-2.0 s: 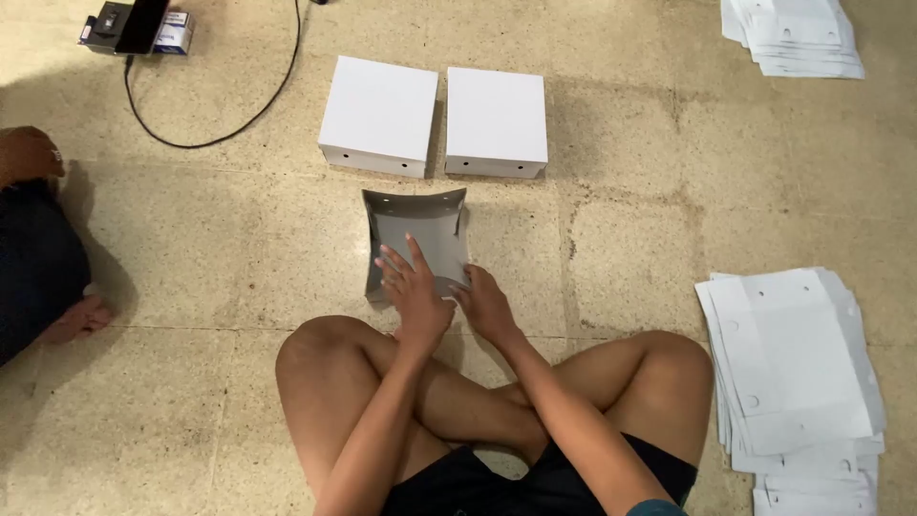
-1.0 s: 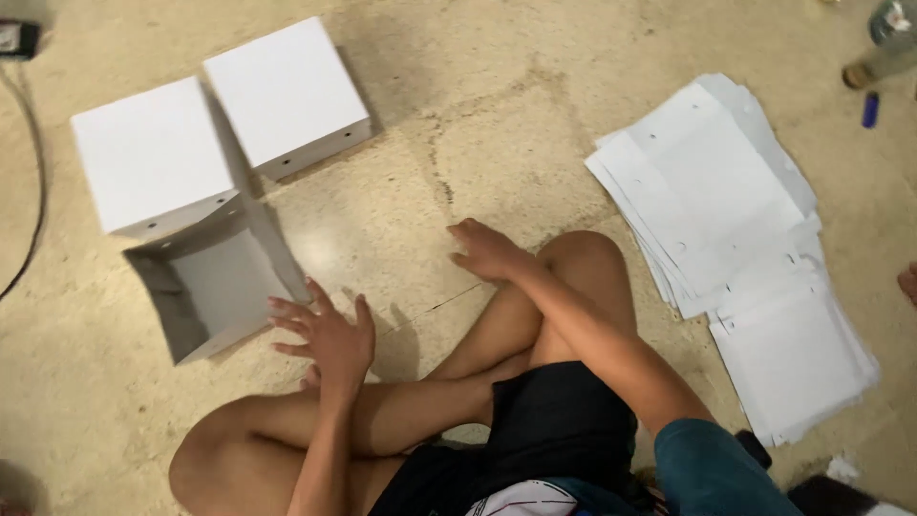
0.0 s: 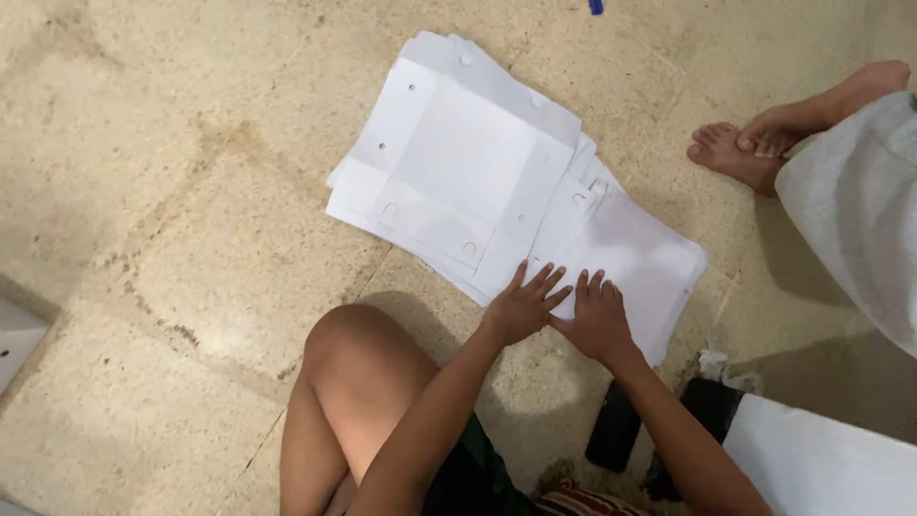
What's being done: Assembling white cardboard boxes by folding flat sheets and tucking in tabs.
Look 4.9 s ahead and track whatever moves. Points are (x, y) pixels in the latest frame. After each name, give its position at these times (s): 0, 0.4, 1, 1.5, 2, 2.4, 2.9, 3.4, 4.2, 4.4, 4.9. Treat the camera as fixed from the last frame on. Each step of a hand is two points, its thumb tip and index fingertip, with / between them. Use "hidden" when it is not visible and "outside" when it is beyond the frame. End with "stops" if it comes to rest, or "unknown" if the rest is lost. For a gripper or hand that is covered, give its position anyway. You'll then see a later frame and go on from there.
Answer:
gray and white cardboard lid sheet: (630, 269) (635, 260) (639, 269) (640, 276) (561, 173) (175, 304) (203, 358) (172, 401) stops
left hand: (542, 318)/(566, 287) (549, 313)/(574, 290) (570, 316)/(578, 285) (544, 331)/(564, 292) (429, 325)/(415, 287) (190, 513)/(136, 501) (250, 454)/(225, 419) (221, 447)/(185, 421) (145, 419)/(107, 394) (147, 412)/(82, 397) (147, 405)/(74, 398)
right hand: (547, 317)/(585, 273) (549, 335)/(577, 268) (581, 324)/(580, 298) (607, 292)/(626, 326) (532, 232)/(545, 186) (235, 341)/(233, 307) (273, 348)/(339, 299) (276, 371)/(276, 328) (259, 385)/(263, 332) stops

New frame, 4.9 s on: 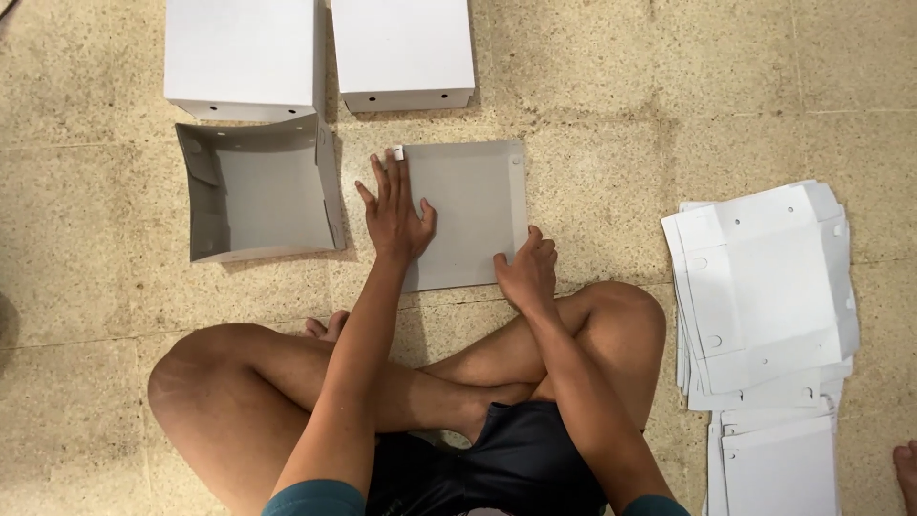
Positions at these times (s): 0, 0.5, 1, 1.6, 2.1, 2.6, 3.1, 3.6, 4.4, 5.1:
gray and white cardboard lid sheet: (458, 215) (456, 215) (454, 213) (454, 210) (442, 196) (445, 198) (451, 189) (449, 184) stops
left hand: (422, 202)/(401, 156) (422, 202)/(393, 158) (428, 193)/(403, 153) (469, 300)/(482, 258) (396, 269)/(410, 260) (387, 256)/(396, 252) (387, 254)/(392, 249) (407, 253)/(400, 250) (438, 274)/(427, 236) (436, 264)/(444, 251)
right hand: (500, 258)/(531, 231) (499, 259)/(530, 231) (508, 252)/(524, 221) (499, 272)/(495, 278) (517, 267)/(512, 246) (515, 250)/(515, 246) (517, 244)/(515, 247) (493, 256)/(513, 246) (486, 258)/(485, 229) (493, 238)/(508, 224)

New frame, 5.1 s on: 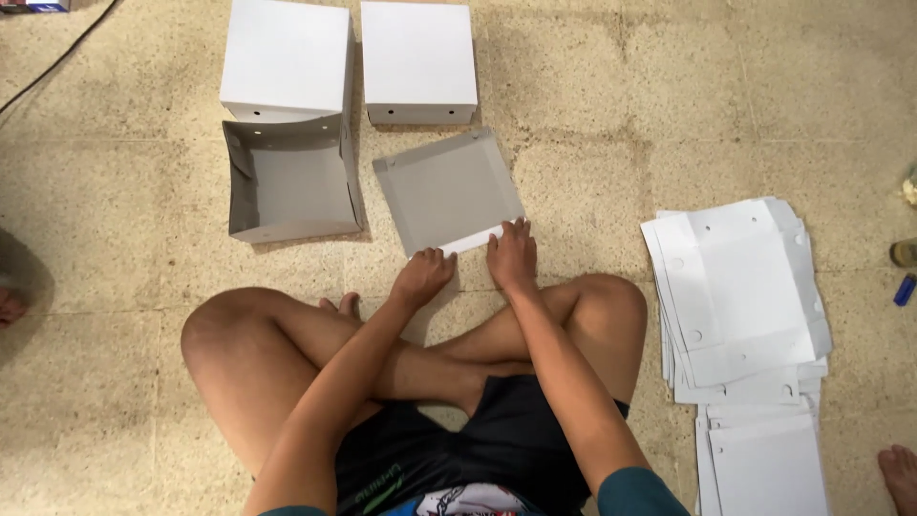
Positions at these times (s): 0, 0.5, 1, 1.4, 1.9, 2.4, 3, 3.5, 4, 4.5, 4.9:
left hand: (438, 268)/(446, 257) (448, 263)/(468, 251) (456, 260)/(475, 252) (457, 265)/(475, 257) (458, 266)/(475, 258) (456, 264)/(475, 256) (453, 264)/(474, 249) (441, 265)/(466, 248) (429, 286)/(442, 255) (425, 263)/(408, 230) (454, 273)/(448, 242)
right hand: (491, 237)/(504, 227) (513, 217)/(511, 201) (493, 231)/(494, 230) (509, 247)/(504, 248) (515, 245)/(513, 245) (522, 241)/(520, 242) (501, 236)/(504, 237) (493, 236)/(498, 238) (495, 246)/(484, 219) (475, 250)/(463, 233) (480, 251)/(485, 228)

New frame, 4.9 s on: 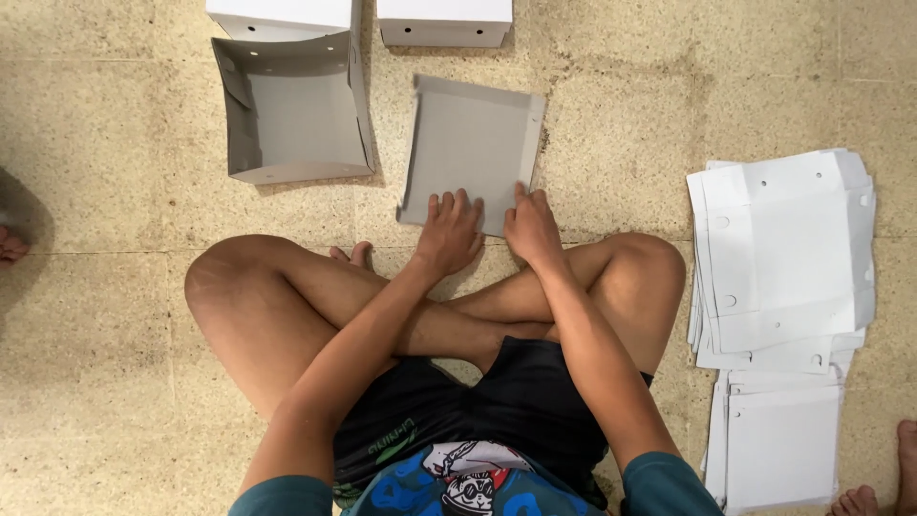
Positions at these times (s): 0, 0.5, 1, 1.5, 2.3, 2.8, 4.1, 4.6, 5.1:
left hand: (479, 236)/(475, 201) (448, 215)/(453, 195) (400, 221)/(417, 201) (401, 207)/(406, 198) (407, 198)/(404, 201) (423, 214)/(406, 207) (421, 210)/(418, 200) (433, 226)/(451, 196) (451, 226)/(450, 186)
right hand: (511, 215)/(517, 188) (516, 218)/(506, 187) (531, 227)/(526, 210) (543, 206)/(542, 206) (536, 210)/(538, 204) (519, 222)/(535, 213) (513, 211)/(511, 211) (488, 219)/(498, 220) (469, 221)/(505, 192)

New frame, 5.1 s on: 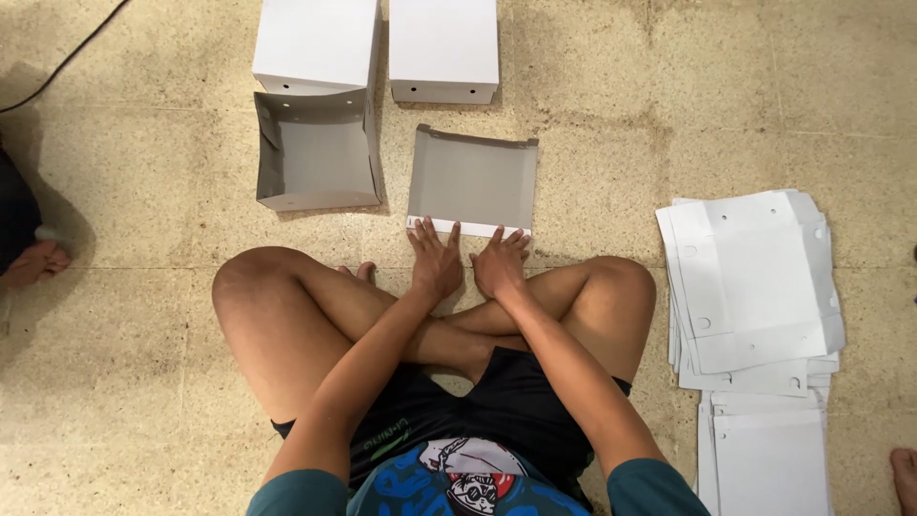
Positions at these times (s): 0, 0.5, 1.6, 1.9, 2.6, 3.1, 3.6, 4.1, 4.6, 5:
gray and white cardboard lid sheet: (473, 182) (472, 184) (474, 183) (473, 182) (469, 185) (471, 189) (472, 195) (474, 205) (467, 191) (472, 177)
left hand: (455, 260)/(454, 224) (464, 257)/(461, 224) (467, 255)/(462, 215) (464, 257)/(453, 218) (454, 265)/(438, 228) (457, 262)/(448, 231) (455, 259)/(450, 238) (453, 258)/(441, 250) (466, 257)/(446, 238) (456, 254)/(444, 218)
right hand: (471, 255)/(503, 229) (469, 256)/(489, 222) (471, 247)/(503, 219) (470, 246)/(503, 219) (469, 248)/(503, 219) (476, 247)/(502, 224) (498, 242)/(506, 251) (512, 259)/(516, 250) (497, 277)/(506, 238) (471, 259)/(499, 226)

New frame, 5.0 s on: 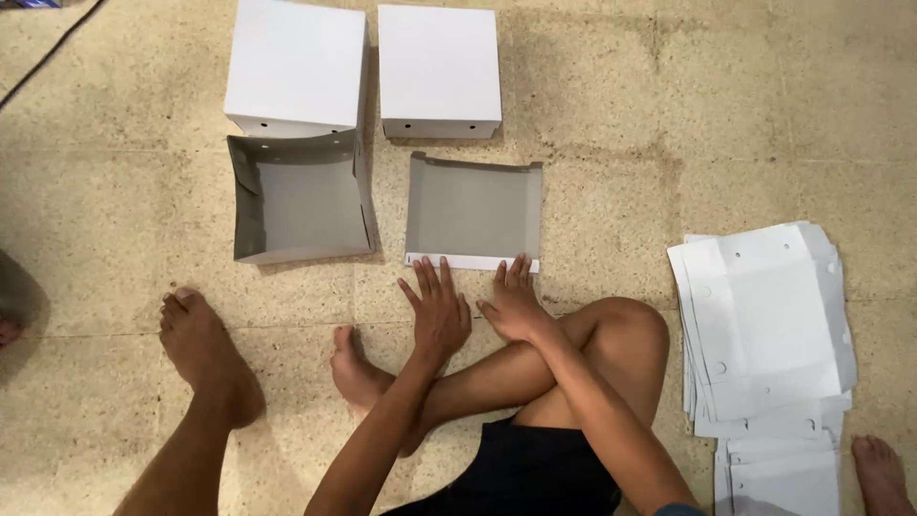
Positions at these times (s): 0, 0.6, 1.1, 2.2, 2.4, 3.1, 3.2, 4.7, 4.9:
left hand: (462, 296)/(448, 260) (464, 303)/(466, 265) (464, 299)/(464, 263) (467, 298)/(461, 256) (465, 297)/(460, 256) (467, 294)/(460, 255) (467, 294)/(460, 255) (472, 296)/(453, 269) (461, 291)/(449, 265)
right hand: (478, 300)/(504, 262) (485, 296)/(503, 254) (488, 291)/(505, 251) (484, 294)/(499, 252) (481, 293)/(498, 251) (483, 292)/(500, 251) (484, 292)/(500, 251) (492, 291)/(482, 278) (521, 266)/(523, 246)

